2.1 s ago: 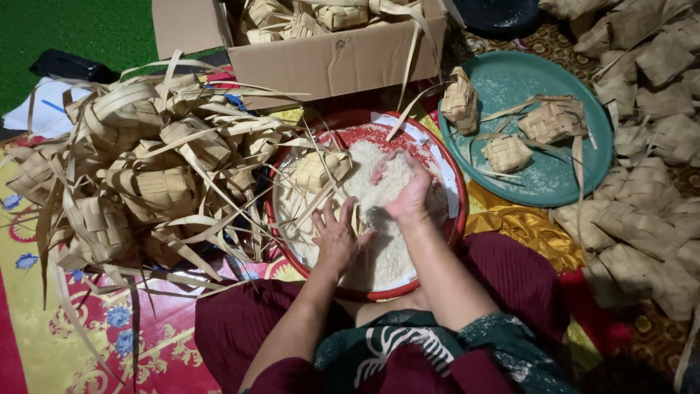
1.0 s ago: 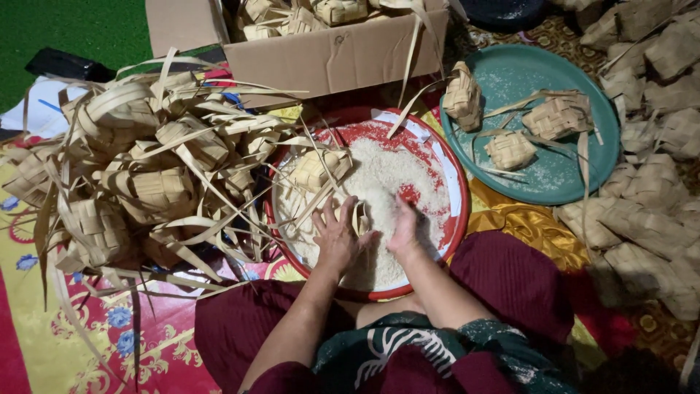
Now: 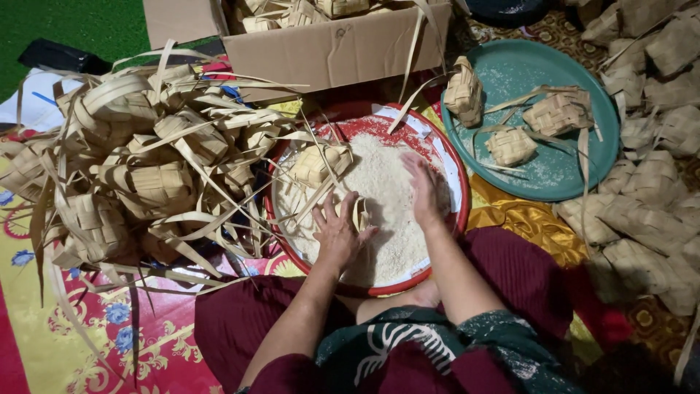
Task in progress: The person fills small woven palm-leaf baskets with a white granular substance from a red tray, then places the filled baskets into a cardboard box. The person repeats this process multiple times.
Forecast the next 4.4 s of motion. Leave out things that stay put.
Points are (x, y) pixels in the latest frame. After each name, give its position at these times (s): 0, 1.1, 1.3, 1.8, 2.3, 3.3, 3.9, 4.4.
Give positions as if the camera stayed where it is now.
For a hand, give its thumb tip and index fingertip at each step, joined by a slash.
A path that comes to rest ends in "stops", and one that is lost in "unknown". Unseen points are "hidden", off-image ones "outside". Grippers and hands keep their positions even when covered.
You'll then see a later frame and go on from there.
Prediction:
woven palm-leaf basket: (352, 217) (348, 219) (348, 218) (349, 214) (344, 212) (342, 233) (356, 228) (350, 226)
left hand: (376, 229)/(354, 197) (373, 231)/(351, 198) (370, 230)/(351, 199) (363, 224)/(348, 191) (360, 222)/(344, 192) (356, 239)/(335, 205) (378, 244)/(357, 206) (378, 243)/(351, 208)
right hand: (419, 157)/(406, 150) (396, 146)/(384, 161) (388, 170)/(375, 170) (389, 256)/(384, 206) (369, 283)/(373, 259) (371, 225)/(367, 218) (411, 188)/(402, 194) (406, 151)/(393, 161)

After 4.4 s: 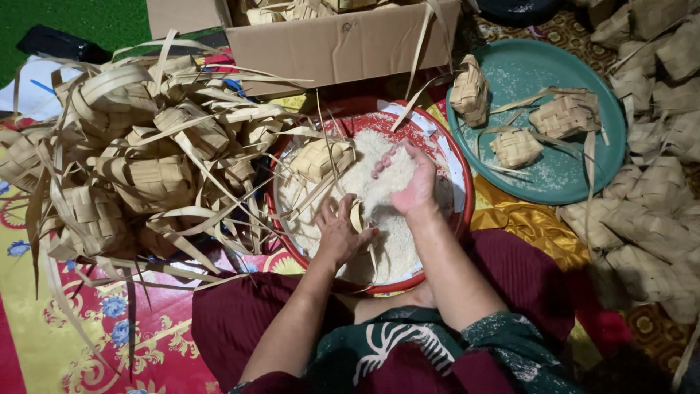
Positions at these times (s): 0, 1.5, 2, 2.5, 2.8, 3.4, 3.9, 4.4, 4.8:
left hand: (378, 236)/(353, 201) (371, 229)/(355, 194) (376, 229)/(355, 194) (372, 225)/(355, 192) stops
right hand: (409, 144)/(395, 155) (382, 188)/(382, 193) (397, 183)/(392, 193) (402, 138)/(387, 152) (398, 143)/(378, 158) (402, 184)/(387, 188) (397, 141)/(385, 158) (410, 156)/(401, 156) (403, 175)/(390, 177)

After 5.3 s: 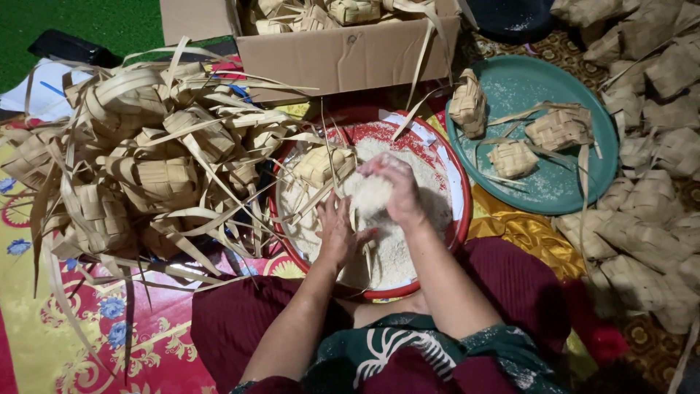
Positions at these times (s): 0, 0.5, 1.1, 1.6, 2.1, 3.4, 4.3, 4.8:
right hand: (377, 167)/(372, 172) (358, 223)/(361, 211) (389, 213)/(405, 213) (405, 184)/(390, 181) (412, 147)/(403, 164) (408, 145)/(396, 150) (381, 184)/(383, 191) (396, 155)/(382, 165)

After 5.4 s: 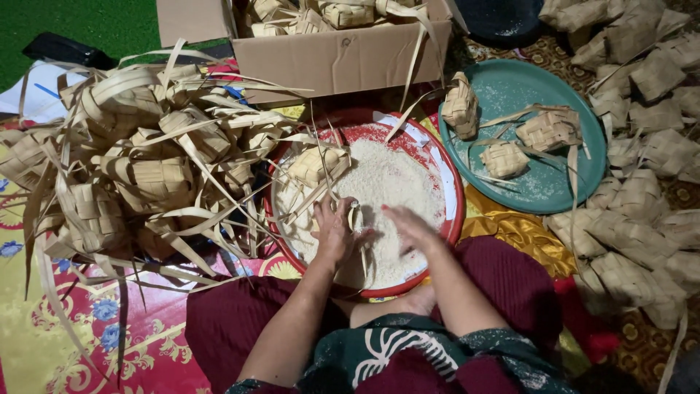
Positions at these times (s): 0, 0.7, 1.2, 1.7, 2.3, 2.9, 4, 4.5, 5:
woven palm-leaf basket: (346, 220) (343, 222) (346, 223) (348, 222) (334, 237) (334, 239) (335, 226) (354, 234) (343, 229)
left hand: (371, 233)/(353, 204) (361, 235)/(346, 207) (352, 245)/(346, 203) (363, 246)/(343, 191) (179, 321)/(174, 348) (190, 350)/(173, 349) (199, 350)/(188, 352) (373, 276)/(338, 203) (368, 259)/(338, 202)
right hand: (386, 203)/(397, 211) (390, 159)/(378, 171) (342, 241)/(353, 228) (353, 234)/(356, 230) (346, 236)/(350, 232) (357, 219)/(355, 209) (348, 225)/(345, 225) (360, 202)/(363, 194) (360, 222)/(356, 196)

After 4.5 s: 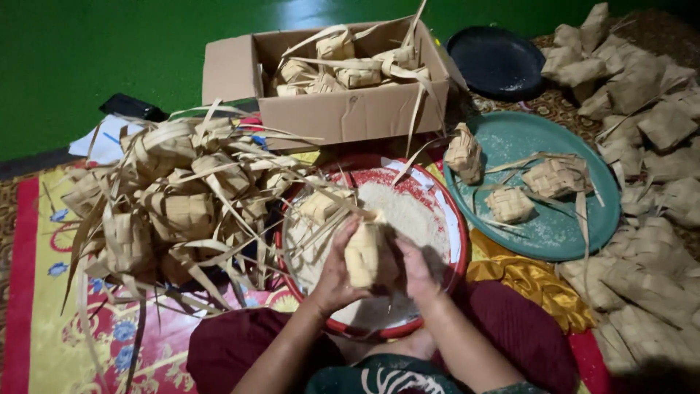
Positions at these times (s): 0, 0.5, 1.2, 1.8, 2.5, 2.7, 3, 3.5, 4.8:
woven palm-leaf basket: (369, 255) (361, 254) (371, 259) (365, 258) (352, 255) (351, 250) (360, 250) (359, 252) (346, 255)
left hand: (385, 295)/(355, 227) (383, 284)/(357, 229) (387, 289)/(354, 227) (384, 282)/(359, 235) (361, 265)/(352, 248) (363, 273)/(353, 257) (367, 276)/(358, 253) (370, 269)/(342, 230) (322, 238)/(332, 231)
right hand: (375, 227)/(378, 220) (375, 247)/(373, 224) (363, 286)/(365, 240) (376, 287)/(368, 227) (366, 287)/(358, 247) (373, 269)/(365, 240) (374, 268)/(378, 232) (371, 265)/(370, 241) (357, 280)/(352, 256)

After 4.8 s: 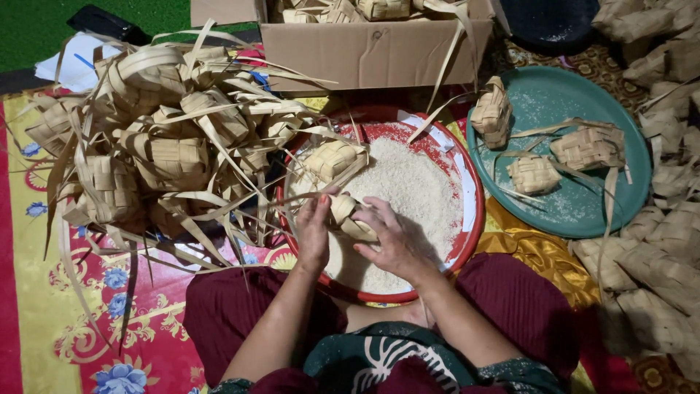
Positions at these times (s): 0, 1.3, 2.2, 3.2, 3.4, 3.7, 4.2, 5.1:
woven palm-leaf basket: (350, 217) (363, 233) (377, 234) (244, 178) (104, 129) (73, 125) (79, 132) (90, 148)
left hand: (325, 197)/(335, 189) (360, 218)/(362, 200) (372, 231)/(374, 213) (217, 158)/(228, 153) (60, 107)/(73, 103) (52, 99)/(57, 86) (127, 155)/(65, 99) (342, 213)/(335, 184)
right hand: (360, 244)/(356, 219) (366, 225)/(363, 222) (368, 216)/(369, 219) (433, 226)/(428, 214) (435, 223)/(430, 215) (434, 223)/(429, 216) (432, 225)/(425, 219) (440, 203)/(452, 192)

